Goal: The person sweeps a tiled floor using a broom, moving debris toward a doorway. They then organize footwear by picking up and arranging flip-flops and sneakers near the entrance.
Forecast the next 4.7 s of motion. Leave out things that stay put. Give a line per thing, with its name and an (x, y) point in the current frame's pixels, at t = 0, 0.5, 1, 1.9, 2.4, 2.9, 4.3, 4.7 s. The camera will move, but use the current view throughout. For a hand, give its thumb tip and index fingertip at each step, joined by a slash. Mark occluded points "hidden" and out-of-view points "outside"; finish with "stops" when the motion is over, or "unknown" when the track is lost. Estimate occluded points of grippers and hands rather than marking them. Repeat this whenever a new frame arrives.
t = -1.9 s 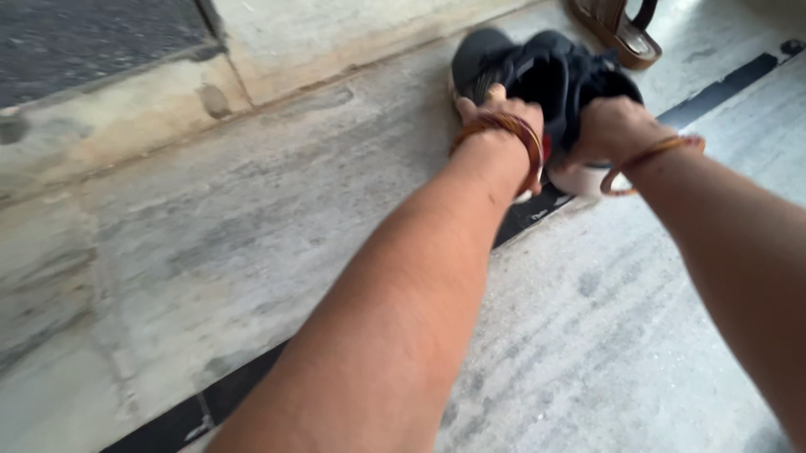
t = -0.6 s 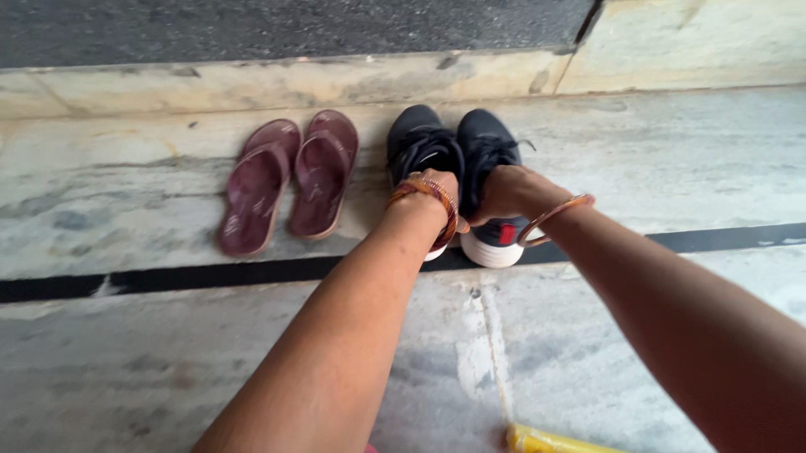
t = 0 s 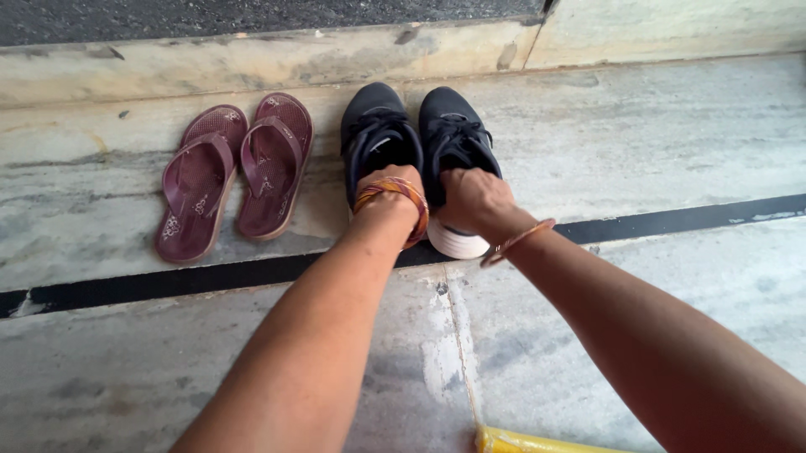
navy sneaker (left foot): (380, 151) (357, 100) (330, 104) (366, 136) (338, 150) (335, 156) (340, 164) (340, 174)
navy sneaker (right foot): (456, 161) (521, 141) (517, 132) (457, 156) (411, 166) (410, 177) (418, 191) (416, 190)
left hand: (408, 220)/(402, 199) (396, 135)/(378, 140) (390, 161)/(371, 150) (395, 155)/(382, 142) (373, 187)/(353, 165) (380, 178)/(361, 167) (382, 119)/(363, 161) (349, 148)/(358, 167)
right hand: (430, 215)/(449, 186) (494, 163)/(513, 142) (494, 146)/(509, 127) (437, 170)/(440, 133) (399, 187)/(408, 170) (403, 171)/(403, 165) (427, 167)/(436, 128) (418, 176)/(432, 143)

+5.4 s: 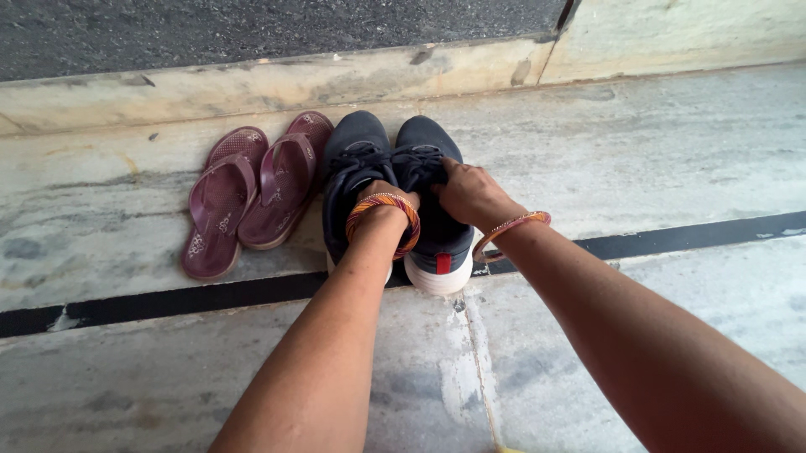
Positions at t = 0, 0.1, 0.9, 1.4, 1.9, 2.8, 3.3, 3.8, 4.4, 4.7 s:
navy sneaker (left foot): (358, 186) (359, 186) (141, 140) outside outside hidden hidden hidden hidden hidden
navy sneaker (right foot): (432, 201) (432, 203) (234, 136) (91, 172) (86, 216) hidden hidden hidden hidden hidden
left hand: (420, 195)/(388, 202) (416, 196)/(385, 202) (187, 103)/(164, 105) (11, 146)/outside (67, 153)/(27, 159) (612, 5)/(602, 14) (722, 39)/(716, 29) (763, 200)/(785, 172) (729, 229)/(731, 230) (730, 253)/(728, 237)
right hand: (436, 185)/(448, 158) (432, 188)/(445, 161) (240, 104)/(266, 89) (108, 179)/(87, 141) (183, 187)/(173, 150) (631, 3)/(616, 6) (735, 63)/(718, 60) outside (757, 237)/(758, 247) (753, 238)/(747, 232)

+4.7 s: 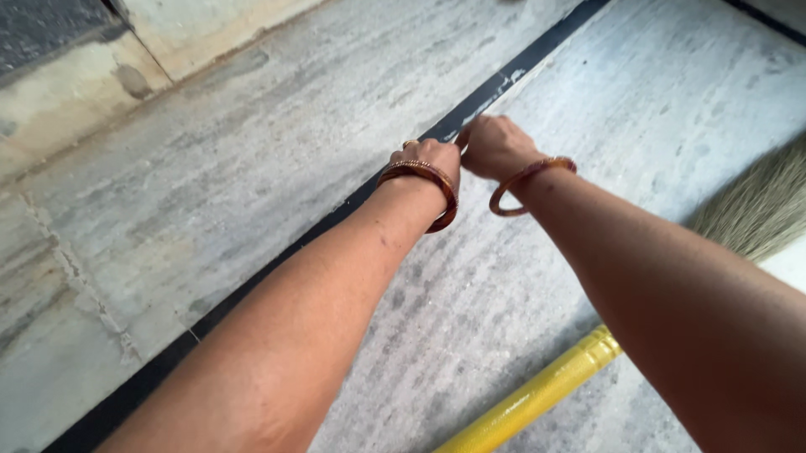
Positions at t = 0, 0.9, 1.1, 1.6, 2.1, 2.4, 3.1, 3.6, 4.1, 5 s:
grass broom with yellow handle: (617, 335) (625, 323) (619, 286) outside (425, 2) (455, 91) (652, 21) outside outside outside
brown strapped sandal (left foot): outside outside outside outside outside (627, 67) (699, 92) stops
left hand: (445, 190)/(440, 171) (583, 416)/(546, 344) (571, 356)/(541, 314) (461, 95)/(428, 65) (356, 43)/(339, 49) (326, 165)/(347, 108) (568, 146)/(553, 106) (767, 153)/(729, 97) (672, 149)/(667, 115) (506, 144)/(507, 110)
right hand: (461, 157)/(457, 152) (492, 167)/(506, 170) (499, 147)/(514, 153) outside (624, 46)/(611, 34) (641, 74)/(620, 59) (618, 85)/(598, 145) (784, 151)/(794, 158) (798, 261)/outside (698, 209)/(764, 187)

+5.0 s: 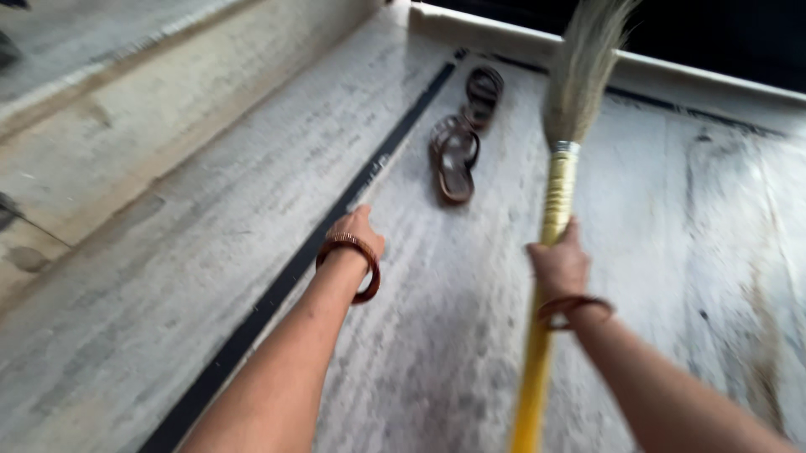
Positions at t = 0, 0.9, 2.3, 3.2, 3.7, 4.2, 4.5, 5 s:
grass broom with yellow handle: (564, 161) (459, 223) (446, 188) stops
brown strapped sandal (left foot): (455, 160) (385, 193) (341, 212) (329, 264) (336, 379) (271, 304) stops
brown strapped sandal (right foot): (481, 97) (344, 112) (259, 158) (259, 196) (332, 240) (344, 231) (340, 238) (337, 238)
left hand: (368, 236)/(365, 207) (306, 250)/(319, 220) (314, 186)/(299, 168) (297, 256)/(300, 245) (325, 304)/(335, 282) (270, 282)/(215, 276) (296, 298)/(238, 283) (301, 300)/(233, 284)
right hand: (531, 246)/(568, 218) (506, 311)/(504, 263) (339, 244)/(350, 212) (357, 300)/(346, 253) (321, 407)/(348, 336) (321, 306)/(310, 260) (314, 330)/(297, 285) (322, 313)/(324, 268)

